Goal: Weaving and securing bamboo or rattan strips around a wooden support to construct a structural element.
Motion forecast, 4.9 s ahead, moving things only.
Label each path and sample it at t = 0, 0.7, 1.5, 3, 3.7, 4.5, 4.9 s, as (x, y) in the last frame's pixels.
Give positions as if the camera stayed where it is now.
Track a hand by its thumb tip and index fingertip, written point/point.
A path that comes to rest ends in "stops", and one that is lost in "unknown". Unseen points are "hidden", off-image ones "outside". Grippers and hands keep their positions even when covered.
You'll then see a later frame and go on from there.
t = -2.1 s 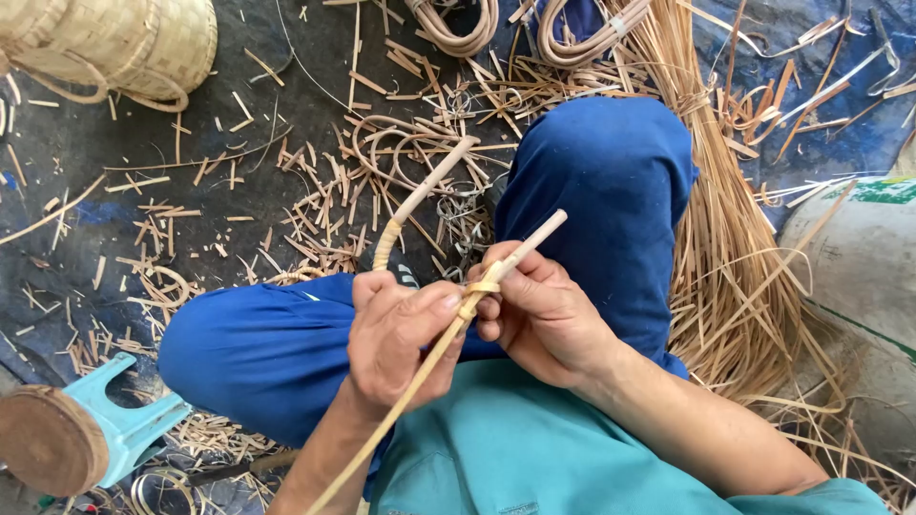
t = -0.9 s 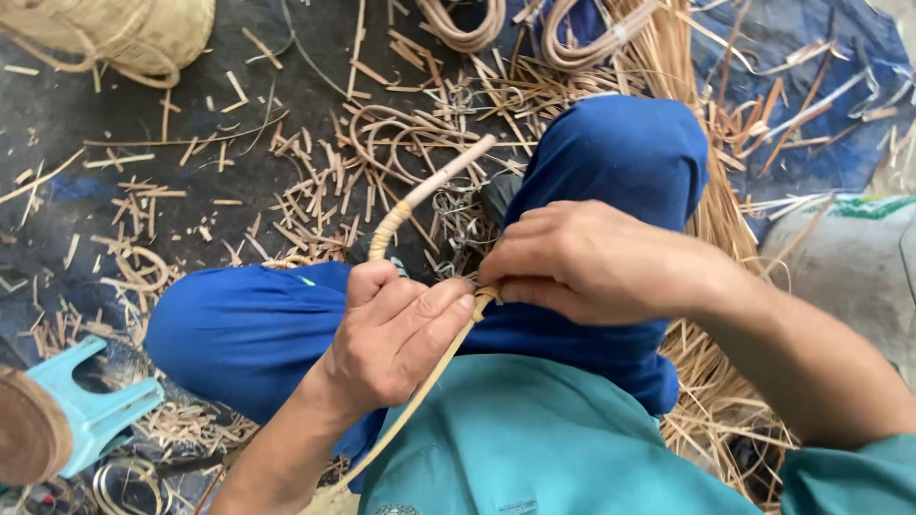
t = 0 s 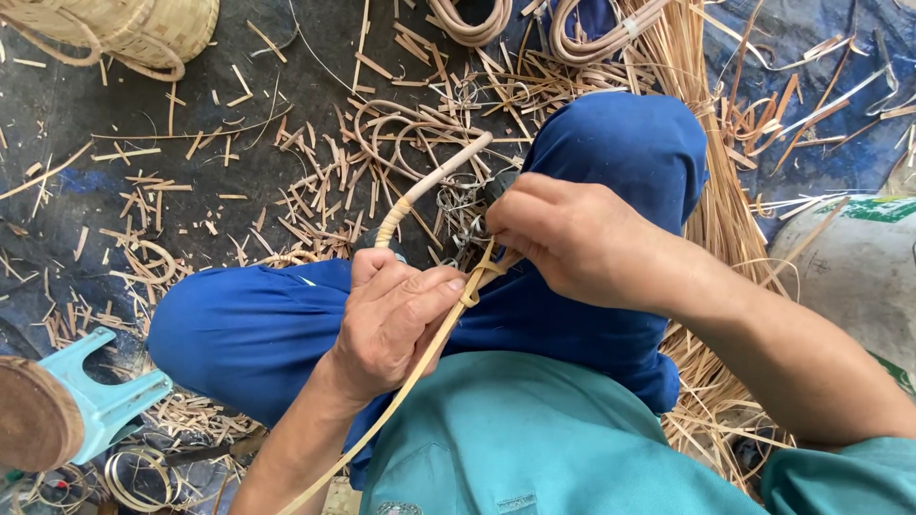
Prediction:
U-shaped rattan handle: (408, 286) (424, 290) (440, 296) (422, 307) (438, 303) (435, 298) (435, 295)
thin rattan binding strip: (405, 389) (433, 388) (427, 392) (433, 407) (413, 391) (435, 393) (435, 391)
left hand: (461, 296)/(455, 286) (483, 308)/(482, 288) (495, 309)/(485, 289) (483, 322)/(486, 298) (485, 316)/(477, 296) (490, 312)/(486, 290) (493, 312)/(485, 291)
right hand: (507, 240)/(499, 227) (539, 298)/(545, 269) (547, 281)/(526, 289) (527, 357)/(519, 339) (539, 288)/(520, 293) (527, 289)/(552, 285) (540, 284)/(552, 274)

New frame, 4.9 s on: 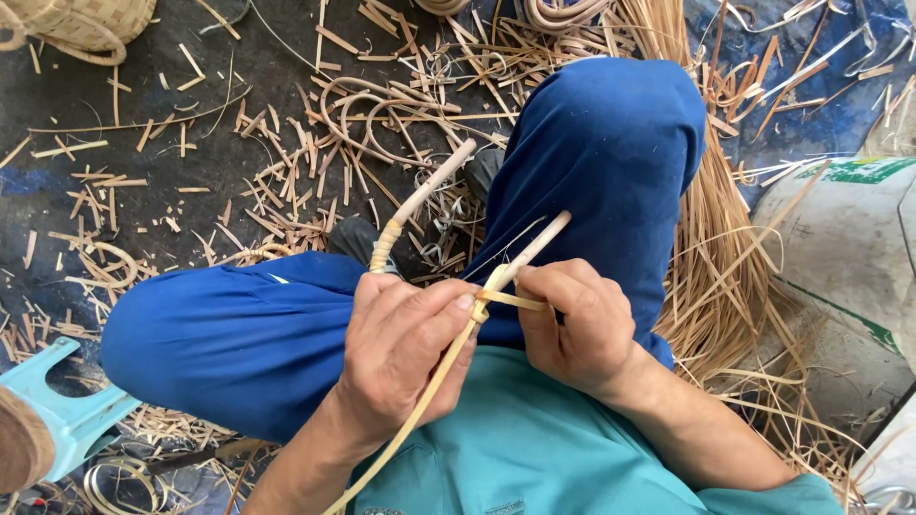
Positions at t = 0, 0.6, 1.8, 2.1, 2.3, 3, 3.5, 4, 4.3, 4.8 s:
U-shaped rattan handle: (412, 308) (411, 307) (434, 305) (418, 319) (395, 345) (400, 348) (399, 337) (407, 349) (387, 340) (384, 314)
thin rattan binding strip: (418, 408) (394, 405) (419, 405) (372, 412) (325, 425) (358, 472) (375, 472) (370, 470) (370, 479) (370, 448)
left hand: (475, 320)/(466, 302) (465, 319)/(454, 295) (486, 323)/(480, 304) (459, 365)/(446, 344) (437, 398)/(428, 369) (462, 407)/(451, 392) (467, 392)/(465, 379) (461, 403)/(456, 391) (448, 379)/(436, 372) (450, 328)/(442, 308)
right hand: (522, 285)/(535, 275) (510, 309)/(516, 301) (512, 280)/(509, 271) (528, 292)/(514, 298) (522, 331)/(512, 341) (521, 352)/(510, 357) (528, 328)/(526, 358) (508, 370)/(518, 393) (496, 350)/(502, 379) (491, 291)/(478, 257)

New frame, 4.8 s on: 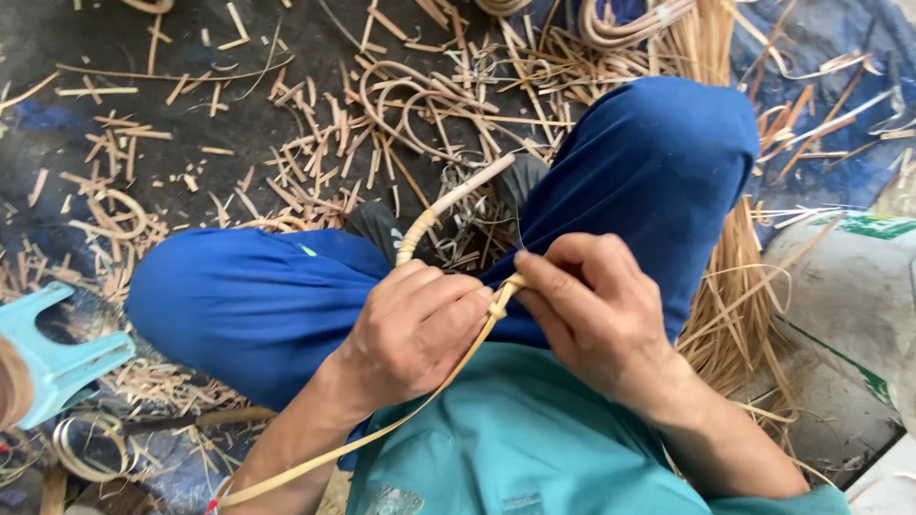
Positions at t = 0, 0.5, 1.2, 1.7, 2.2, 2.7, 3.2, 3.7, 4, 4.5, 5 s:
U-shaped rattan handle: (422, 293) (428, 303) (451, 297) (457, 298) (452, 305) (446, 313) (450, 308) (453, 321) (449, 316) (448, 296) (459, 302)
thin rattan binding strip: (394, 425) (406, 438) (430, 436) (477, 372) (411, 427) (402, 424) (412, 424) (423, 440) (387, 413) (356, 377) (352, 382)
left hand: (485, 318)/(485, 297) (488, 321)/(484, 297) (508, 311)/(519, 281) (515, 306)/(516, 279) (501, 312)/(517, 280) (509, 329)/(504, 306) (516, 325)/(511, 299) (508, 335)/(520, 305) (507, 336)/(502, 304) (481, 307)/(494, 280) (485, 320)/(495, 288)
right hand: (528, 287)/(526, 252) (530, 358)/(530, 338) (507, 377)/(490, 343) (453, 480)/(424, 469) (535, 313)/(531, 294) (540, 318)/(557, 330) (535, 321)/(542, 334) (529, 348)/(532, 343) (524, 338)/(523, 333) (541, 313)/(539, 312) (531, 337)/(514, 306)

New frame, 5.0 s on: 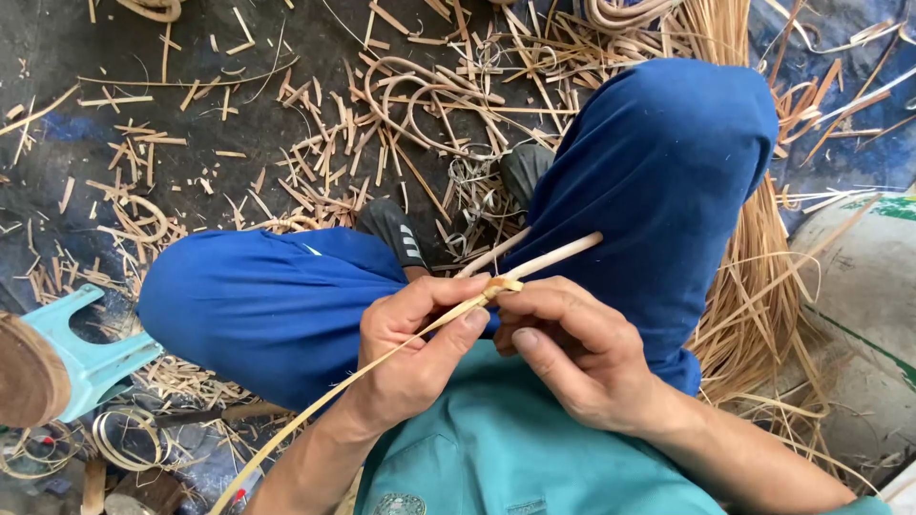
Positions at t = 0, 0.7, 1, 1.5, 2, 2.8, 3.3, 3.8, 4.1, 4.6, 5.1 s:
U-shaped rattan handle: (451, 300) (445, 325) (459, 322) (457, 330) (471, 351) (468, 341) (491, 319) (478, 308) (447, 444) (467, 427) (457, 413)
thin rattan binding strip: (343, 383) (446, 445) (429, 417) (401, 417) (367, 411) (403, 421) (401, 423) (489, 457) (460, 488) (479, 470) (467, 464)
left hand: (477, 318)/(486, 286) (496, 355)/(520, 320) (501, 336)/(519, 295) (506, 342)/(510, 309) (530, 372)/(523, 328) (514, 353)/(509, 325) (502, 337)/(471, 288) unknown
right hand: (524, 335)/(506, 304) (544, 344)/(531, 340) (551, 328)/(541, 339) (544, 335)/(542, 343) (565, 349)/(561, 355) (542, 334)/(539, 334) (577, 264)/(567, 270) (550, 315)/(525, 295) (439, 416)/(427, 408) (466, 412)/(454, 407) (434, 358)/(429, 374)

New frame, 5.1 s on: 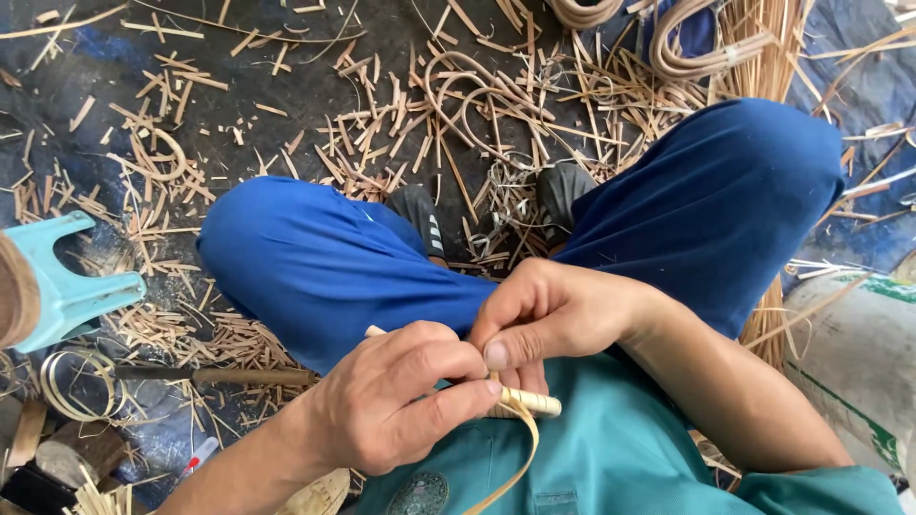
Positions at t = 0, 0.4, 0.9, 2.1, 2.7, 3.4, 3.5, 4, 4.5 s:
U-shaped rattan handle: (522, 403) (469, 409) (523, 366) (607, 390) (613, 378) (603, 397) (605, 396) (616, 384) (613, 416)
thin rattan binding strip: (530, 455) (424, 472) (699, 219) (826, 312) (817, 311) (822, 333) (824, 334) (827, 335) (836, 351)
left hand: (480, 414)/(496, 390) (463, 373)/(471, 362) (434, 326)/(444, 321) (549, 350)/(569, 345) (547, 333)/(569, 309) (584, 394)/(580, 369) (585, 397)/(576, 371) (571, 372)/(584, 356) (600, 426)/(576, 409)
right hand: (492, 347)/(479, 363) (490, 403)/(489, 370) (908, 107)/(860, 109) (599, 364)/(649, 375) (576, 331)/(617, 343) (611, 398)/(661, 405) (610, 397)/(662, 401) (607, 386)/(661, 392) (624, 445)/(674, 443)

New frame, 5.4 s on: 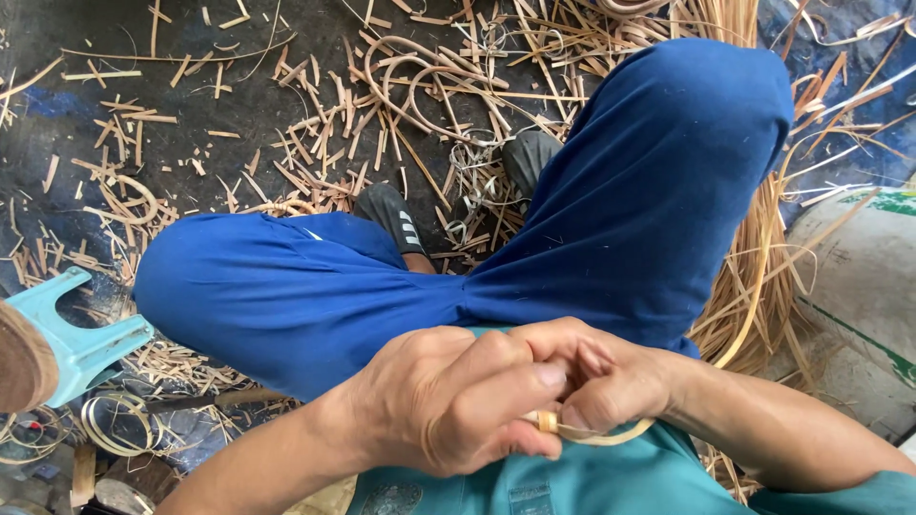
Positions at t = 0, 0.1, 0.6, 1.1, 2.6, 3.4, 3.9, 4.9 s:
U-shaped rattan handle: (547, 421) (564, 413) (537, 406) (479, 399) (392, 216) (422, 253) (437, 242) (151, 253)
thin rattan binding strip: (744, 326) (776, 329) (827, 359) (786, 341) (531, 319) (570, 288) (475, 131) hidden
brass-handled scissors: hidden hidden hidden (710, 288) (638, 381) (526, 320) (563, 297) hidden
left hand: (553, 437)/(543, 360) (560, 436)/(566, 399) (538, 395)/(524, 361) (389, 420)/(400, 385) (408, 293)/(382, 221) (420, 344)/(421, 276) (423, 300)/(429, 257) (132, 303)/(128, 293)
right hand: (567, 426)/(496, 398) (569, 421)/(520, 393) (556, 423)/(589, 412) (584, 427)/(589, 420) (661, 406)/(621, 382) (570, 325)/(616, 283) (587, 319)/(614, 279) (698, 217)/(681, 192)

